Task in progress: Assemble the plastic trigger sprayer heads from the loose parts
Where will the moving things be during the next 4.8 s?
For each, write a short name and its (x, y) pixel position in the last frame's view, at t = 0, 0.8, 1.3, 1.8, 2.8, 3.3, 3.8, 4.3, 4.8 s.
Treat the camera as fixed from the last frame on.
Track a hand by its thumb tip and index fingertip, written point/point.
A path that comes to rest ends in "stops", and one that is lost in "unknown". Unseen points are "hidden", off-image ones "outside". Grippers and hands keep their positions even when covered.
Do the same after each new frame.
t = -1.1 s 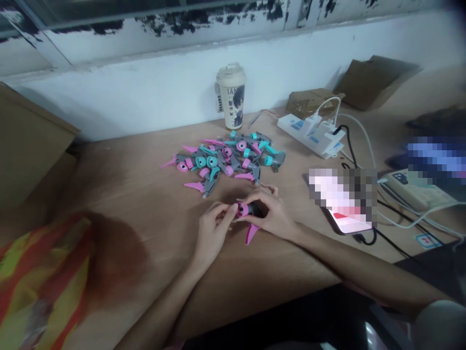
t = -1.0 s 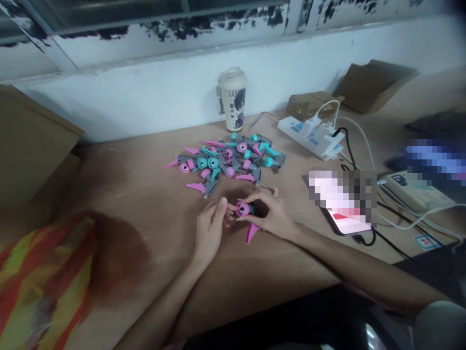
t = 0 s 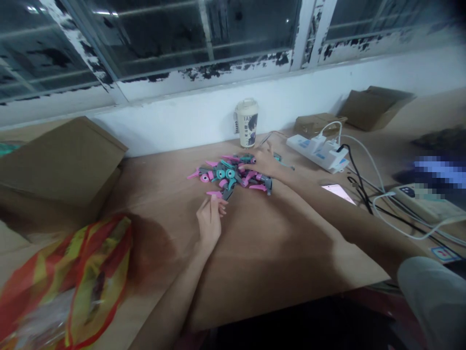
pink and grey trigger sprayer head: (225, 190) (225, 190) (225, 190) (225, 190) (256, 187) (260, 197) (266, 214) (258, 213) (260, 221)
pile of pink and teal sprayer heads: (237, 171) (241, 169) (247, 169) (270, 165) (274, 163) stops
right hand: (240, 166)/(240, 156) (272, 168)/(266, 158) (271, 164)/(264, 159) (286, 165)/(281, 156) (284, 196)/(282, 169) (290, 204)/(287, 185) (267, 212)/(268, 202) (252, 212)/(249, 205) (252, 223)/(248, 211)

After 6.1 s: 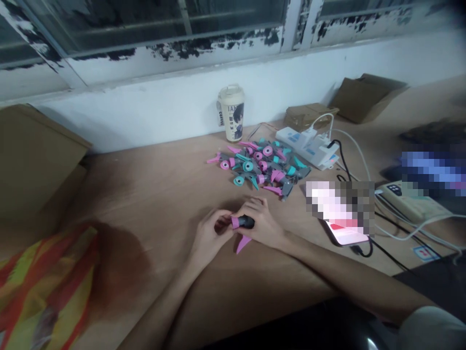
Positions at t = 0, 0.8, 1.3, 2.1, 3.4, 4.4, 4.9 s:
small white round gasket: hidden (225, 213) (233, 218) hidden hidden (237, 216) (234, 221)
left hand: (232, 227)/(234, 218) (221, 215)/(223, 216) (230, 221)/(229, 225) (230, 224)/(232, 221) (234, 226)/(233, 225) (230, 233)/(229, 218) (237, 232)/(241, 214)
right hand: (234, 227)/(236, 221) (233, 227)/(232, 213) (234, 229)/(230, 213) (234, 230)/(231, 217) (233, 231)/(231, 219) (240, 231)/(234, 213) (236, 235)/(238, 204)

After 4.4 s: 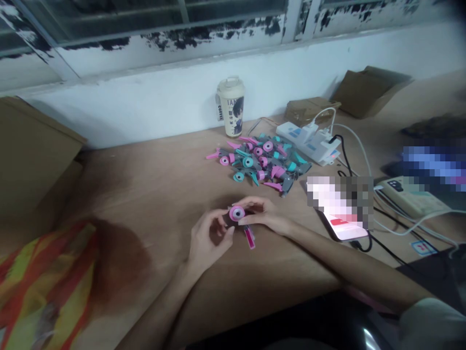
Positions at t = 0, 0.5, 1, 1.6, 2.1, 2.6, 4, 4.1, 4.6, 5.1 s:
pink and grey trigger sprayer head: (241, 221) (238, 229) (176, 192) (159, 194) stops
teal and grey trigger sprayer head: (245, 175) (245, 175) (245, 175) (245, 175) (244, 173) (237, 210) (242, 231) stops
left hand: (230, 229)/(229, 215) (237, 228)/(240, 210) (175, 193)/(161, 192) (157, 194)/(146, 193) (243, 177)/(234, 174) (229, 213)/(227, 204) (237, 227)/(235, 217) (238, 227)/(237, 216) (237, 231)/(237, 219) (238, 227)/(237, 218)
right hand: (240, 227)/(234, 209) (236, 231)/(238, 200) (242, 209)/(241, 196) (246, 205)/(243, 205) (248, 203)/(243, 195) (243, 208)/(239, 200) (233, 233)/(233, 221) (234, 232)/(234, 223) (235, 231)/(233, 227) (234, 232)/(231, 223)

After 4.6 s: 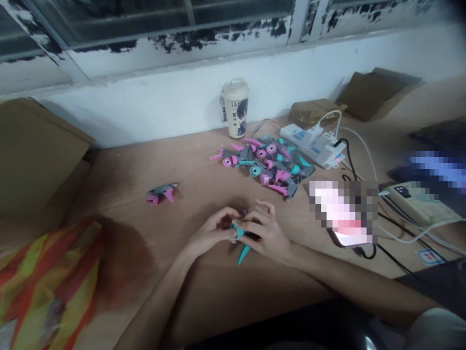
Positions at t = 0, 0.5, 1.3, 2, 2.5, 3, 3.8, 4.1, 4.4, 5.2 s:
teal and grey trigger sprayer head: (244, 236) (246, 235) (247, 231) (246, 234) (247, 226) stops
left hand: (239, 234)/(239, 221) (240, 229)/(239, 220) (239, 225)/(238, 216) (238, 225)/(234, 221) (236, 220)/(237, 222) (235, 219)/(234, 224) (234, 218)/(230, 221) (234, 220)/(236, 216) stops
right hand: (237, 233)/(235, 230) (235, 234)/(233, 225) (237, 229)/(234, 220) (236, 231)/(234, 224) (240, 223)/(234, 213) (241, 221)/(234, 210) (237, 228)/(235, 210) (238, 225)/(235, 210) stops

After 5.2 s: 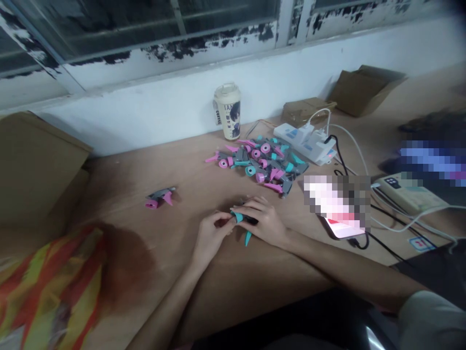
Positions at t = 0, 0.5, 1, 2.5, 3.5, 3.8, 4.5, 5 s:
teal and grey trigger sprayer head: (246, 223) (246, 224) (245, 220) (214, 209) (184, 198) (176, 195) stops
pink and grey trigger sprayer head: (282, 183) (282, 183) (282, 183) (282, 183) (282, 183) (282, 183) (284, 181) (263, 200)
small white round gasket: hidden hidden (238, 216) (208, 204) hidden hidden hidden hidden
left hand: (235, 219)/(236, 223) (234, 222)/(237, 221) (225, 222)/(229, 219) (215, 207)/(205, 193) unknown
right hand: (237, 221)/(230, 211) (234, 228)/(231, 216) (237, 228)/(237, 210) (235, 226)/(231, 200) (235, 221)/(235, 210) (235, 221)/(235, 214) (242, 233)/(241, 227) (249, 211)/(246, 206)

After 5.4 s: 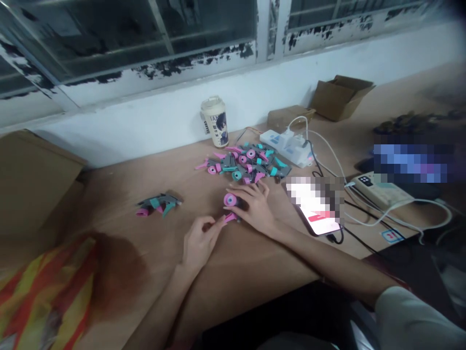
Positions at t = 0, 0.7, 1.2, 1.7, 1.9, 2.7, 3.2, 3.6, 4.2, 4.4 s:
pink and grey trigger sprayer head: (234, 207) (229, 229) (230, 235) (232, 230) (231, 228) (228, 226) (224, 220) (220, 226) (227, 220) (226, 224)
small white round gasket: (229, 200) (225, 222) hidden hidden hidden (214, 214) (218, 216) (215, 233) (208, 260) (209, 260)
left hand: (220, 225)/(224, 219) (223, 222)/(223, 222) (224, 238)/(222, 230) (227, 233)/(225, 224) (226, 230)/(225, 221) (209, 219)/(211, 221) (213, 218)/(215, 222) (214, 221)/(214, 222) (216, 264)/(212, 249) (216, 265)/(213, 262)
right hand: (228, 206)/(227, 192) (225, 233)/(219, 217) (226, 244)/(224, 232) (226, 236)/(228, 228) (227, 230)/(229, 225) (223, 227)/(226, 219) (223, 222)/(222, 209) (219, 228)/(217, 216) (225, 221)/(225, 207) (224, 225)/(222, 211)

